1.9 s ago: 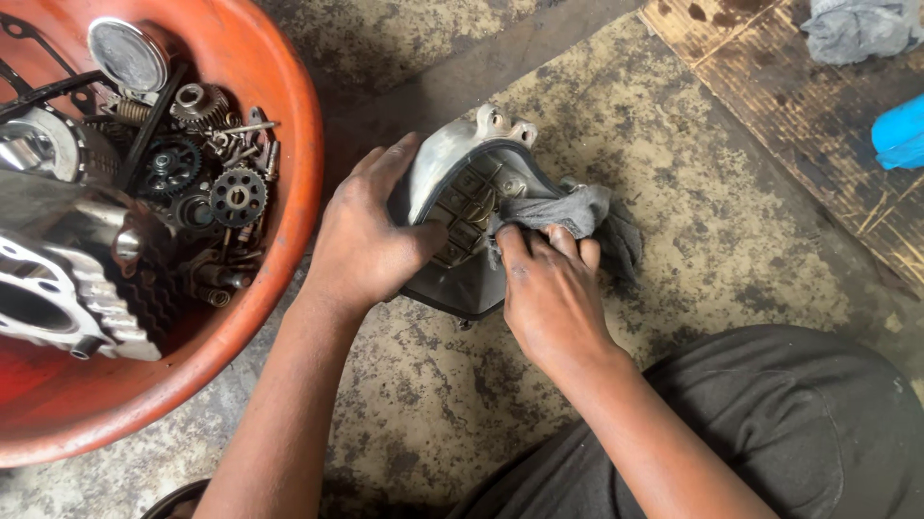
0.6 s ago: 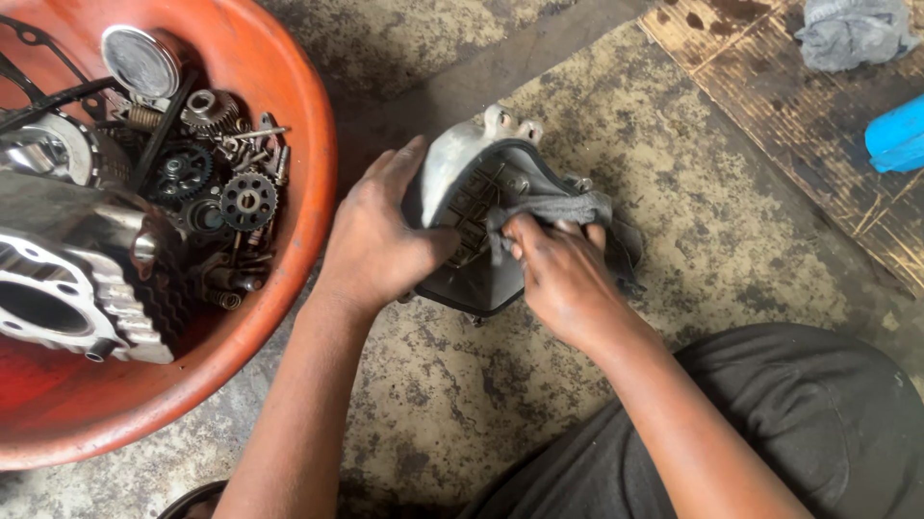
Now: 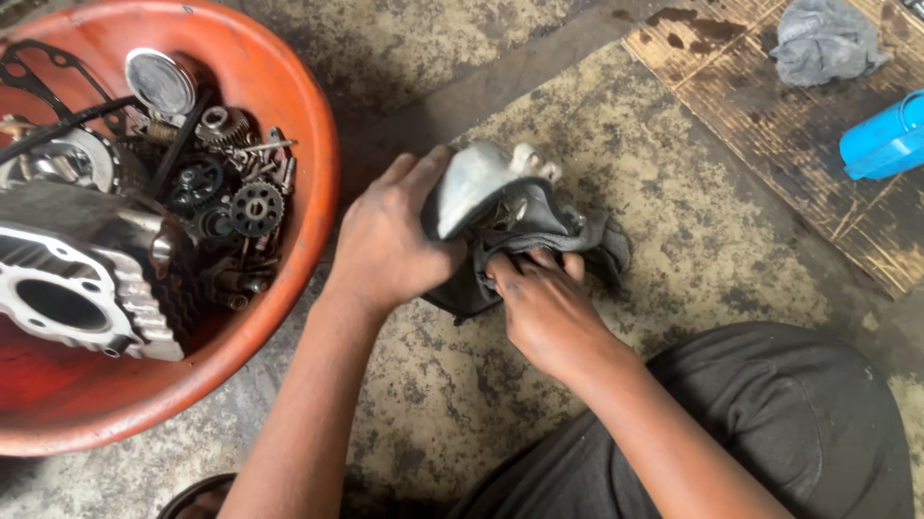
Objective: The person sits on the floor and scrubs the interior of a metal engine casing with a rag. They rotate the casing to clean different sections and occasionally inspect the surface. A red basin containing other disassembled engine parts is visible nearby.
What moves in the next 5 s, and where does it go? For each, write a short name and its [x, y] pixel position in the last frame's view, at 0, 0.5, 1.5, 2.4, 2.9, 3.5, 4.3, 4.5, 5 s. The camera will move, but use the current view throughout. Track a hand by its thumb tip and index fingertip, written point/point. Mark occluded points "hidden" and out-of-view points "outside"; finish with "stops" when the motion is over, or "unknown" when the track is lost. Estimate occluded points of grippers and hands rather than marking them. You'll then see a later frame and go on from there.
silver metal engine casing: [488, 223] [484, 221] [481, 217] [482, 210] [481, 214] [472, 221] [454, 236] stops
grey cleaning rag: [566, 242] [565, 240] [562, 233] [574, 232] [508, 260] [639, 219] [548, 225] [503, 253] [518, 308]
left hand: [445, 248]/[437, 142] [449, 247]/[429, 141] [449, 247]/[426, 144] [457, 242]/[424, 138] [444, 244]/[423, 142] [436, 231]/[404, 144] [415, 228]/[401, 177] stops
right hand: [521, 302]/[498, 279] [513, 291]/[491, 269] [512, 278]/[495, 262] [496, 279]/[478, 252] [509, 250]/[504, 246] [704, 167]/[673, 155] [613, 187]/[588, 189] [537, 275]/[536, 268] [556, 336]/[554, 284]

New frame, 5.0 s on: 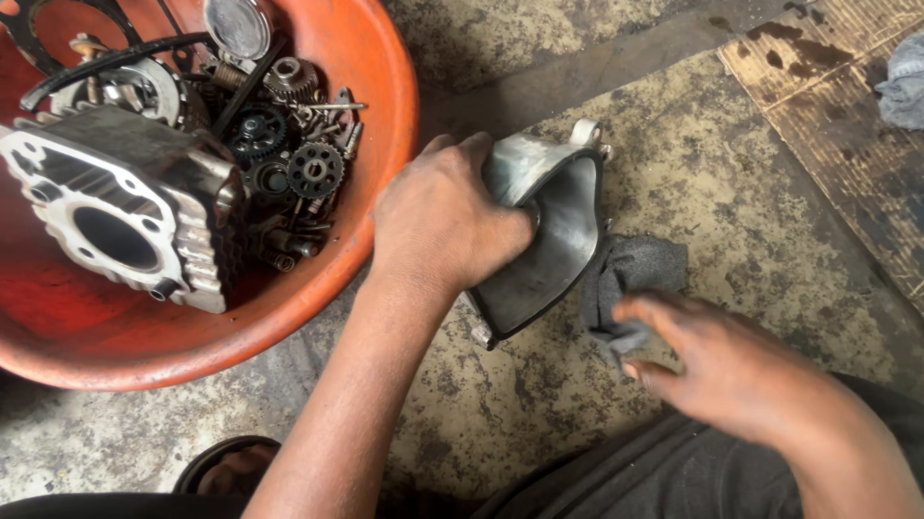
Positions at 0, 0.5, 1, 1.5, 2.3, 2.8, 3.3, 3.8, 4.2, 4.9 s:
silver metal engine casing: [540, 231] [546, 240] [550, 238] [548, 236] [546, 234] [549, 235] [548, 235] [547, 244] [544, 247] [556, 193]
left hand: [503, 216]/[490, 158] [502, 222]/[501, 159] [513, 228]/[502, 159] [506, 223]/[499, 151] [502, 222]/[497, 165] [508, 222]/[500, 152] [506, 228]/[500, 163] [509, 229]/[506, 163] [498, 228]/[510, 165] [467, 184]/[499, 139]
right hand: [619, 354]/[618, 298] [595, 241]/[603, 238] [601, 243]/[602, 243] [593, 258]/[624, 203] [698, 220]/[688, 212] [627, 246]/[625, 224] [614, 253]/[617, 218] [624, 249]/[633, 227] [613, 249]/[616, 231] [699, 244]/[616, 196]

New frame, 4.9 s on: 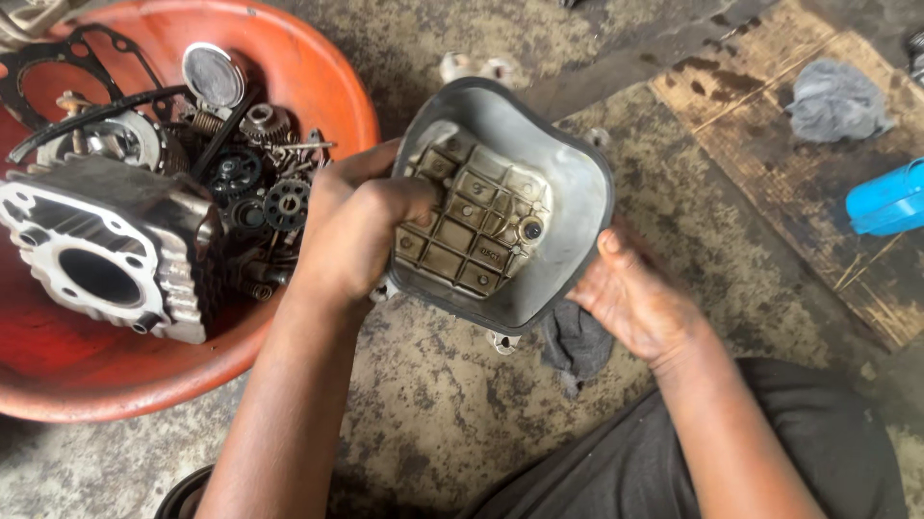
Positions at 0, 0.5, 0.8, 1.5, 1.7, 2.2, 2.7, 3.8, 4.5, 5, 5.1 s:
silver metal engine casing: [497, 206] [524, 201] [512, 204] [504, 222] [537, 222] [537, 257] [536, 258] [536, 253] [522, 250] stops
grey cleaning rag: [576, 343] [576, 343] [576, 343] [666, 252] [780, 211] [545, 282] [550, 282] [545, 280] [532, 277] [548, 284] [541, 275]
left hand: [415, 201]/[443, 163] [433, 216]/[446, 192] [412, 225]/[428, 196] [411, 228]/[425, 187] [452, 240]/[451, 127] [488, 293]/[493, 190] [497, 286]/[506, 188] [491, 283]/[500, 181] [498, 270]/[491, 176] [480, 268]/[490, 167] [493, 262]/[486, 166]
right hand: [616, 240]/[557, 208] [605, 292]/[594, 169] [648, 219]/[622, 173] [669, 220]/[633, 212] [807, 178]/[749, 166] [478, 319]/[470, 303] [500, 328]/[496, 302] [512, 348]/[495, 333] [534, 314]/[532, 298] [562, 326]/[555, 299] [547, 314]/[543, 298]

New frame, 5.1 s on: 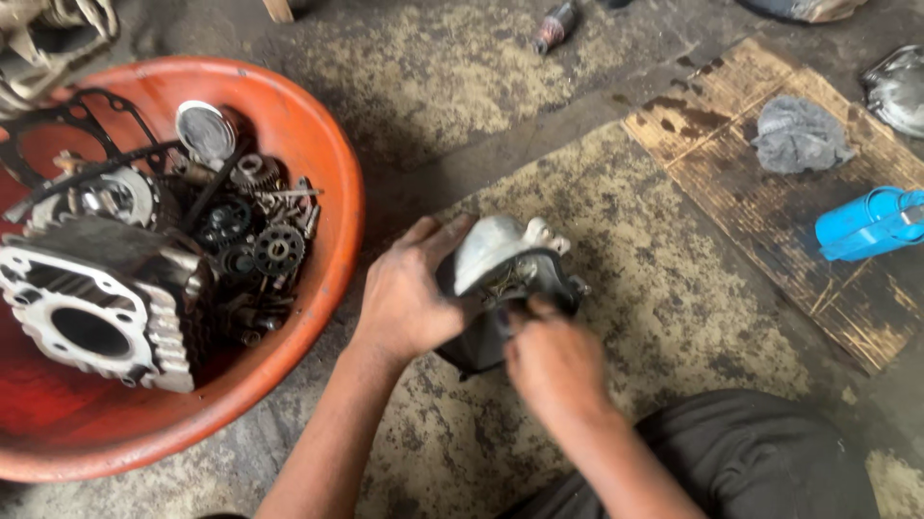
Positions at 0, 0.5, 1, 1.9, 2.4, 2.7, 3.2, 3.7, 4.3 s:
left hand: [472, 303]/[462, 212] [463, 291]/[460, 206] [465, 283]/[453, 202] [464, 286]/[453, 206] [461, 281]/[454, 206] [459, 283]/[451, 206] [458, 287]/[454, 207] [463, 282]/[460, 201] [462, 290]/[465, 206]
right hand: [530, 346]/[527, 331] [501, 352]/[470, 323] [491, 352]/[481, 350] [508, 350]/[463, 316] [500, 351]/[463, 331] [482, 335]/[457, 309] [482, 335]/[458, 319] [500, 345]/[461, 310] [491, 335]/[462, 299]

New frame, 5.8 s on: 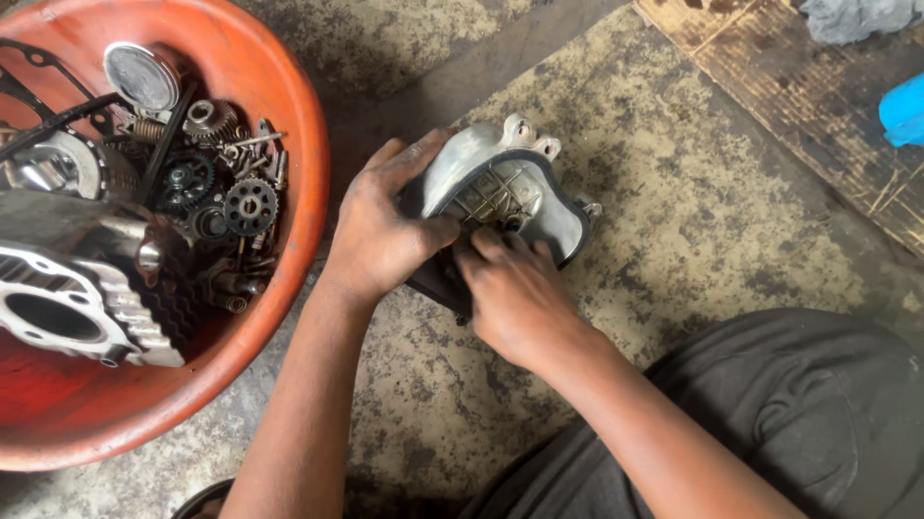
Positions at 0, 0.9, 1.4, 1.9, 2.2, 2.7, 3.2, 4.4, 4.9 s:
grey cleaning rag: hidden [547, 216] [498, 296] [542, 220] [535, 226] [529, 205] [532, 205] [543, 211] [533, 208]
right hand: [493, 292]/[468, 250] [500, 260]/[486, 206] [485, 239]/[484, 214] [501, 268]/[489, 221] [489, 271]/[485, 231] [525, 253]/[512, 206] [528, 255]/[508, 204] [530, 271]/[519, 210] [499, 248]/[519, 183]

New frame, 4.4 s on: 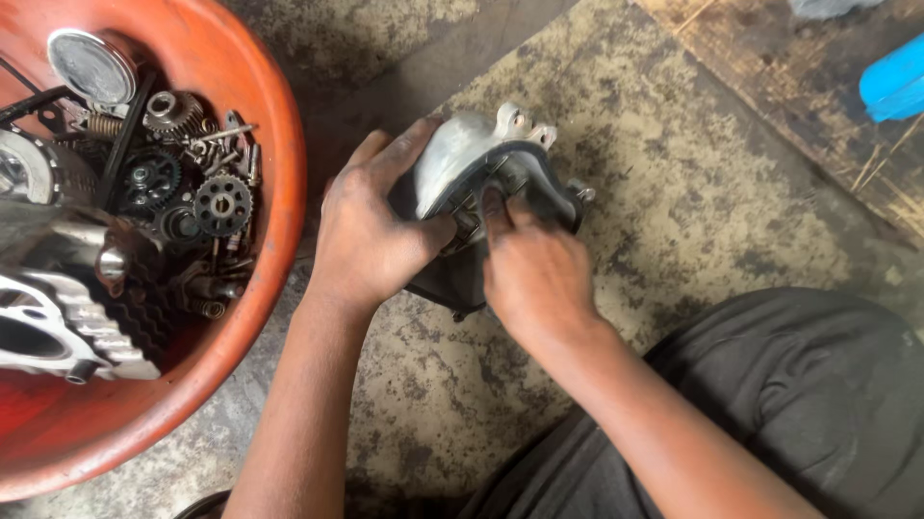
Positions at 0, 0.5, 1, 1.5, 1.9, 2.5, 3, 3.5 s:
silver metal engine casing: [487, 203] [489, 197] [488, 195] [492, 196] [481, 197] [454, 170] [482, 195] [475, 210]
grey cleaning rag: [531, 195] [520, 192] [533, 192] [487, 280] [552, 327] [728, 106] [632, 114] [547, 190]
left hand: [440, 231]/[426, 120] [443, 237]/[429, 121] [442, 231]/[426, 116] [437, 232]/[432, 124] [423, 208]/[379, 114] [373, 201]/[384, 168] [397, 213]/[400, 153] [416, 225]/[404, 155]
right hand: [520, 257]/[506, 194] [486, 235]/[505, 165] [497, 238]/[515, 158] [493, 220]/[503, 177] [541, 276]/[501, 245] [830, 38]/[806, 24] [645, 123]/[661, 110] [474, 217]/[444, 186]

